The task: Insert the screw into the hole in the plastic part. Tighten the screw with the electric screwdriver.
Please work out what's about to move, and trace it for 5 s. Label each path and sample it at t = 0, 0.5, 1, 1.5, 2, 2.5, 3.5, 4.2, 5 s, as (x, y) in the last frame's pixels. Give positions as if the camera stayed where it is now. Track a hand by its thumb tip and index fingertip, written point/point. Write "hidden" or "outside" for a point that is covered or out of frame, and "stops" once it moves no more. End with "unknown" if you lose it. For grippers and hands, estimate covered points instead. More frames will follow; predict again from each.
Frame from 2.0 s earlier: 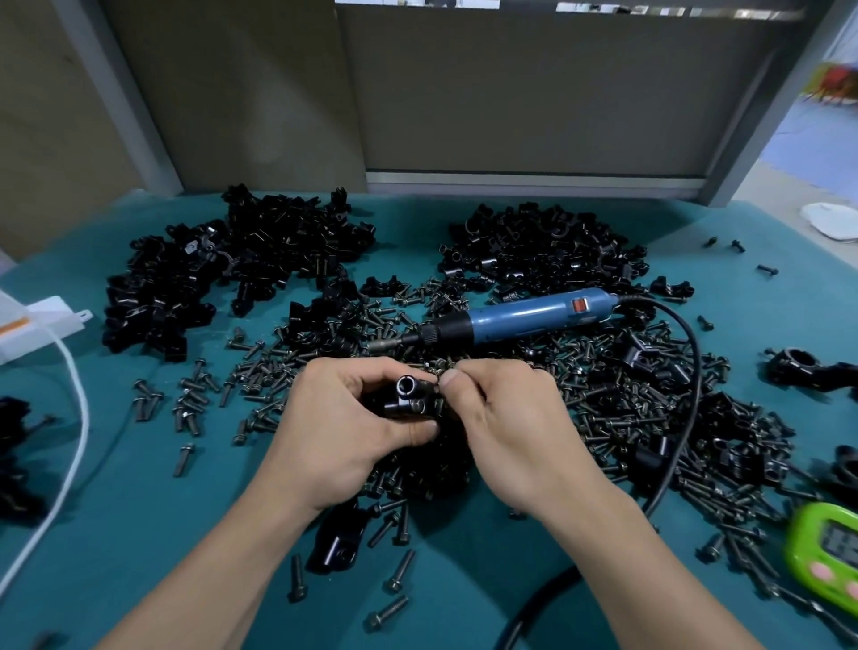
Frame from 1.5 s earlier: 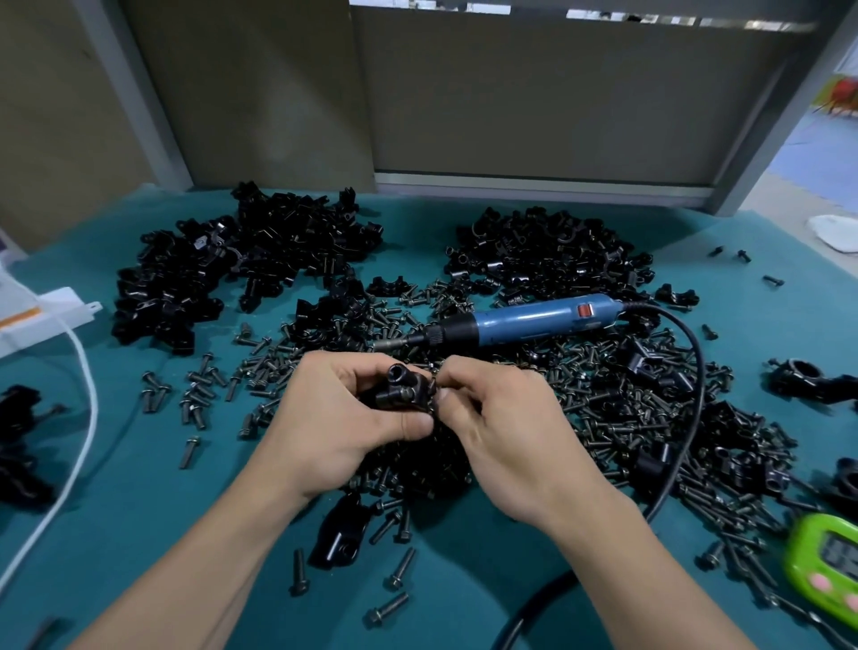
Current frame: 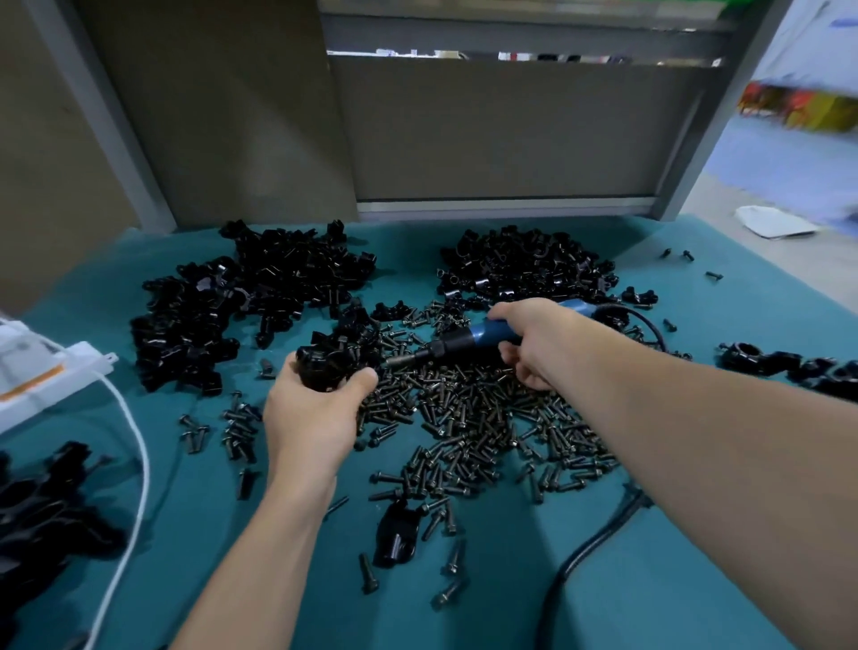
black plastic clamp part: (326, 367) (365, 380) (397, 390) (366, 377) (387, 389) (394, 388) (398, 398) (393, 404) (394, 409)
blue electric screwdriver: (501, 334) (564, 317) (571, 311) (551, 281) (585, 281) (582, 283) (576, 270) (574, 275) (554, 277)
left hand: (364, 362)/(342, 366) (399, 407)/(385, 394) (447, 412)/(438, 381) (422, 386)/(413, 381) (403, 408)/(389, 420) (414, 423)/(421, 411) (414, 452)/(422, 428) (406, 451)/(405, 438) (405, 452)/(395, 431)
right hand: (484, 316)/(496, 339) (569, 277)/(578, 298) (581, 252)/(562, 279) (541, 258)/(517, 226) (547, 255)/(568, 263) (542, 257)/(563, 249) (530, 256)/(548, 251) (527, 267)/(539, 248) (635, 228)/(531, 236)

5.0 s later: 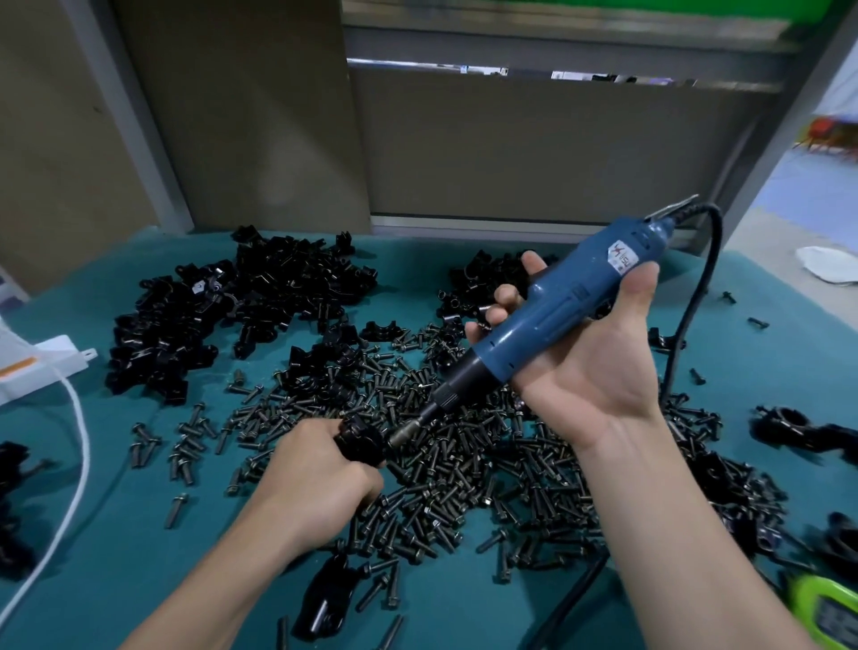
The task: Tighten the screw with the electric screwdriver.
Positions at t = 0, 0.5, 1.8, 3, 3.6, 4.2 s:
black plastic clamp part: (361, 442) (370, 439) (370, 451) (364, 426) (380, 432) (371, 430)
blue electric screwdriver: (547, 311) (546, 292) (508, 298) (538, 320) (590, 325) (573, 319)
left hand: (367, 492)/(357, 468) (393, 488)/(384, 456) (384, 514)/(390, 471) (386, 477)/(390, 438) (406, 466)/(387, 456) (383, 455)/(373, 450)
right hand: (647, 261)/(526, 262) (649, 241)/(539, 237) (564, 252)/(516, 251) (575, 245)/(509, 265) (570, 282)/(590, 280) (546, 281)/(568, 290)

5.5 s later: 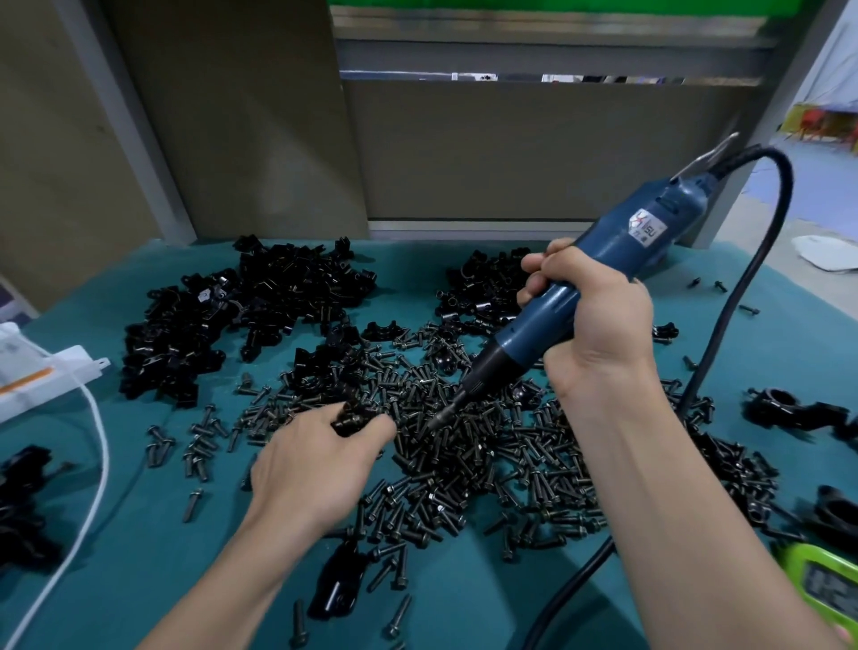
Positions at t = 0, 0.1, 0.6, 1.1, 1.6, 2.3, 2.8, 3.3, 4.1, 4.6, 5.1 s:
black plastic clamp part: (354, 421) (347, 415) (349, 411) (350, 414) (353, 413) (289, 372) (340, 413) (348, 418) (332, 406) (345, 411) (345, 414)
blue electric screwdriver: (576, 291) (572, 295) (565, 315) (571, 309) (557, 311) (576, 297) (535, 328) (502, 349) (570, 358) (528, 360) (541, 375)
left hand: (386, 421)/(354, 453) (377, 411)/(343, 441) (372, 376)/(341, 452) (375, 384)/(346, 456) (381, 383)/(340, 451) (332, 366)/(336, 367) (375, 403)/(389, 400) (382, 411)/(390, 412) (363, 397)/(373, 402) (377, 391)/(358, 443) (377, 385)/(361, 404)
right hand: (530, 271)/(553, 256) (532, 275)/(551, 259) (541, 278)/(558, 278) (551, 273)/(567, 273) (526, 282)/(542, 282) (532, 274)/(557, 261) (511, 287)/(520, 289) (555, 290)/(500, 303) (606, 299)/(565, 313) (552, 370)/(568, 349) (501, 511)/(490, 509)

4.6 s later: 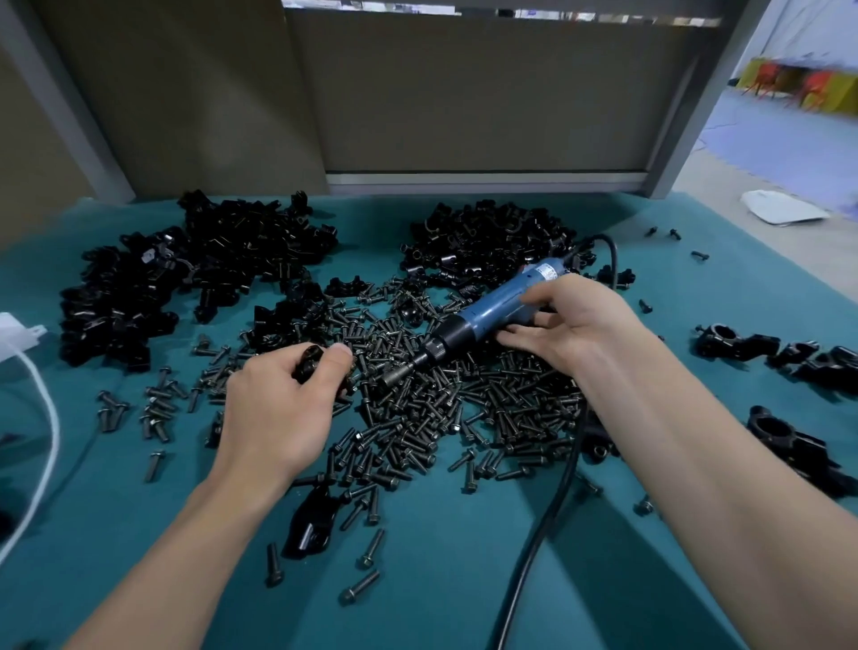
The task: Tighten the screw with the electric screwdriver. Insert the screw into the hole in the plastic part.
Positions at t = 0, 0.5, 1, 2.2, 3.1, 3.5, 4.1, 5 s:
black plastic clamp part: (310, 363) (311, 368) (296, 356) (259, 341) (307, 357) (315, 359) (323, 368) (343, 347)
dark metal screw: hidden hidden hidden (389, 412) (407, 344) (405, 355) (437, 335) (395, 357)
left hand: (342, 342)/(326, 395) (342, 336)/(327, 358) (280, 320)/(292, 364) (226, 305)/(254, 345) (288, 309)/(323, 348) (299, 311)/(329, 358) (325, 336)/(332, 366) (380, 366)/(377, 336)
right hand: (516, 316)/(531, 296) (469, 449)/(458, 448) (507, 405)/(491, 405) (391, 415)/(381, 412) (415, 348)/(403, 364) (412, 366)/(395, 356) (438, 347)/(438, 332) (404, 362)/(410, 347)

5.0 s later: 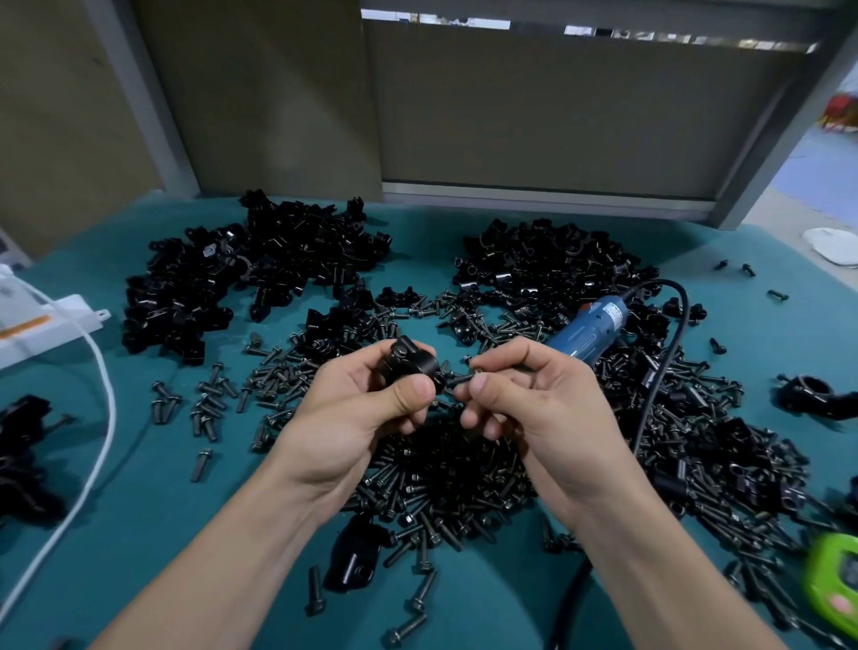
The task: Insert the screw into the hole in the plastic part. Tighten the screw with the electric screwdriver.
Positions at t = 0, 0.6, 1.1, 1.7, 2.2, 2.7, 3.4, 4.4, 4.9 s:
black plastic clamp part: (409, 365) (424, 379) (423, 384) (420, 384) (421, 381) (399, 375) (401, 380) (411, 385) (403, 389)
blue electric screwdriver: (574, 340) (574, 340) (574, 340) (574, 340) (574, 340) (558, 345) (611, 296) (616, 276) (607, 285)
left hand: (448, 390)/(444, 356) (463, 410)/(455, 380) (461, 414)/(455, 383) (459, 417)/(455, 384) (450, 408)/(444, 374) (437, 392)/(422, 361) (430, 394)/(427, 379) (439, 409)/(446, 396) (433, 412)/(438, 399)
right hand: (467, 386)/(475, 370) (459, 381)/(484, 408) (461, 395)/(462, 406) (454, 379)/(480, 428) (492, 344)/(501, 409) (518, 333)/(542, 354) (581, 274)/(589, 262) (553, 268)/(590, 249) (540, 276)/(576, 257)

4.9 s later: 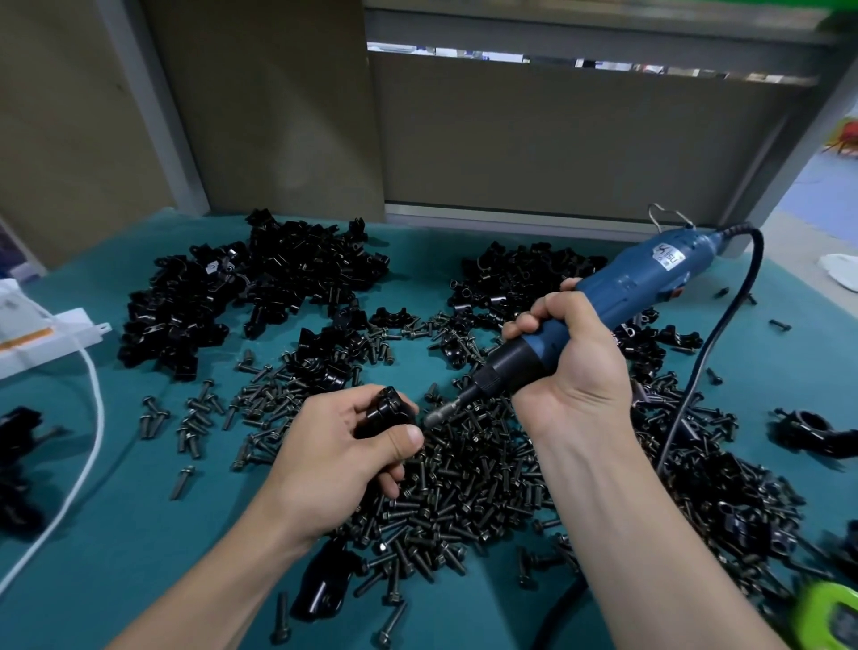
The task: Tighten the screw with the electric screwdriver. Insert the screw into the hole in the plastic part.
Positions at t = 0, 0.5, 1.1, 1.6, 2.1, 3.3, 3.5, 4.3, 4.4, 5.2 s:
black plastic clamp part: (385, 413) (387, 415) (386, 414) (385, 414) (398, 436) (307, 381) (338, 373) outside outside hidden
blue electric screwdriver: (590, 315) (588, 315) (584, 315) (576, 320) (584, 297) (530, 384) stops
left hand: (414, 437)/(418, 424) (413, 436)/(419, 411) (416, 435)/(421, 412) (412, 427)/(416, 419) (415, 425)/(424, 437) (357, 389)/(354, 393) (341, 370)/(358, 361) outside outside (56, 434)/(57, 387)
right hand: (525, 303)/(561, 286) (523, 304)/(559, 286) (520, 306)/(557, 288) (516, 310)/(552, 290) (522, 293)/(545, 256) (392, 425)/(388, 376) (325, 408)/(316, 389) (66, 469)/(11, 450) outside (214, 337)/(187, 291)

